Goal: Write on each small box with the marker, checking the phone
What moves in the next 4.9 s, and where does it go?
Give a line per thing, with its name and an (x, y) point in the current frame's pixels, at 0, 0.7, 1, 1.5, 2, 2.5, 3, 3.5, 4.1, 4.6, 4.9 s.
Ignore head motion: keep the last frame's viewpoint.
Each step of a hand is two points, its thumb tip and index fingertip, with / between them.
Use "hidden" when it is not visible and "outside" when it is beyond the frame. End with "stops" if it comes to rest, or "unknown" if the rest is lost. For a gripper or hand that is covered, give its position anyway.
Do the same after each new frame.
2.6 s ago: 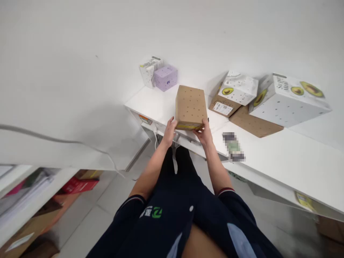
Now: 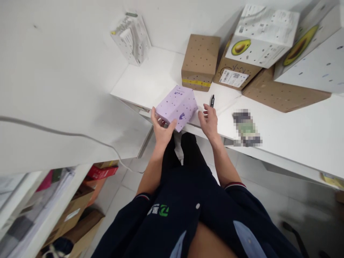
small purple box: hidden (180, 115) (176, 109) (184, 106) (183, 108) (182, 106) (183, 98) stops
black marker: (212, 101) (212, 101) (212, 101) (212, 101) (212, 101) (212, 101) (212, 113) (222, 108) (201, 93) (207, 93) (204, 93)
right hand: (200, 111)/(202, 105) (195, 119)/(194, 110) (198, 113)/(195, 109) (195, 118)/(201, 107) (190, 112)/(196, 102) (203, 102)/(197, 104) (214, 111)/(210, 106) (222, 96)/(220, 100) (193, 91)/(192, 92) (190, 94)/(192, 99) (189, 95)/(191, 99)

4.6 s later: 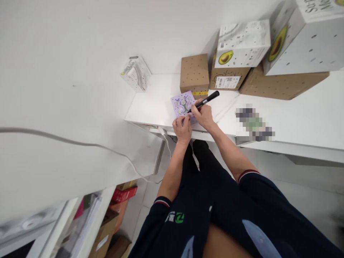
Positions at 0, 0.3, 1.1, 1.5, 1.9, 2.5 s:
black marker: (204, 101) (202, 102) (225, 106) (214, 113) (204, 115) (204, 115)
smartphone with banknote in its case: (254, 123) (254, 123) (254, 123) (254, 123) (250, 120) (241, 129)
left hand: (189, 119)/(189, 115) (189, 119)/(189, 115) (181, 121)/(179, 117) (172, 123)/(176, 122) (178, 118)/(179, 120) (178, 118)/(178, 118)
right hand: (192, 104)/(194, 108) (191, 105)/(193, 108) (214, 108)/(215, 112) (210, 115)/(216, 113) (242, 125)/(254, 116) (237, 138)/(247, 126)

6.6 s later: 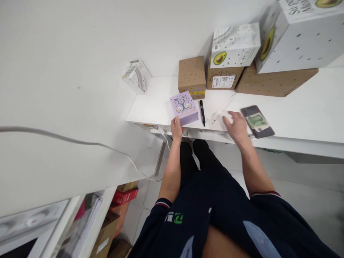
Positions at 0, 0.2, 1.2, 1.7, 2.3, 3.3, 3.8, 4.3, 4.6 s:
small purple box: (184, 108) (184, 108) (189, 62) stops
small white Super Meal box: (137, 77) (137, 77) (137, 77) (134, 73) (139, 72) hidden hidden (177, 121) (181, 123)
right hand: (223, 118)/(226, 112) (196, 117)/(199, 111) (221, 115)/(219, 117) (216, 117)/(216, 122) (217, 117)/(216, 122) (220, 117)/(219, 122) stops

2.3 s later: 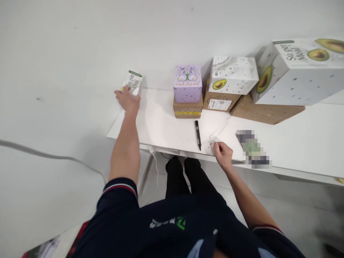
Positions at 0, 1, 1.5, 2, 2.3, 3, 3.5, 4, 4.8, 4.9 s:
small white Super Meal box: (131, 86) hidden hidden (172, 146) (177, 148) (175, 149) (175, 153) (176, 153) (179, 142) (179, 141)
right hand: (215, 143)/(214, 148) (219, 143)/(217, 148) (219, 144)/(217, 147) (219, 144)/(217, 146) (219, 144)/(217, 146) (197, 158)/(199, 147) (198, 162)/(201, 148) (199, 159)/(200, 138) (191, 152)/(204, 130) (192, 152)/(204, 131)

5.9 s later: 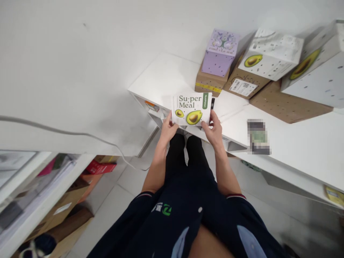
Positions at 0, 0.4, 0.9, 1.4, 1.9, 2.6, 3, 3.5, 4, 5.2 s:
small white Super Meal box: (191, 109) (193, 108) (194, 107) (194, 107) (196, 111) (196, 99) (196, 99) (194, 100) (193, 100) (198, 100)
black marker: (213, 103) (213, 103) (214, 109) (231, 108) (229, 117) (230, 81) (226, 78) (217, 77) (214, 77) (224, 107)
left hand: (180, 124)/(175, 110) (179, 124)/(174, 111) (179, 115)/(176, 111) (179, 114)/(178, 112) (179, 108)/(174, 105) (189, 108)/(181, 112) (191, 104)/(186, 96) (188, 101)/(185, 96) (188, 101)/(184, 96) (188, 105)/(184, 96)
right hand: (203, 122)/(210, 110) (201, 125)/(207, 113) (214, 106)/(214, 108) (224, 110)/(227, 113) (218, 111)/(215, 100) (219, 78)/(214, 72) (211, 74)/(210, 74) (201, 78)/(204, 87) (198, 79)/(203, 87) (243, 128)/(261, 121)

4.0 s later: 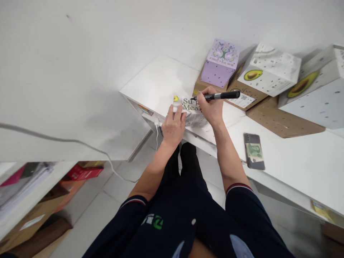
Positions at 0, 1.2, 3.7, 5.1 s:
small white Super Meal box: (191, 111) (196, 112) (188, 104) (193, 110)
black marker: (217, 96) (221, 121) stops
smartphone with banknote in its case: (254, 150) (253, 146) (204, 139) (252, 145)
left hand: (186, 113)/(182, 106) (185, 117)/(181, 106) (186, 120)/(182, 106) (182, 122)/(171, 93)
right hand: (198, 91)/(202, 99) (239, 141)/(257, 135) (217, 133)/(193, 131) (203, 120)/(208, 109)

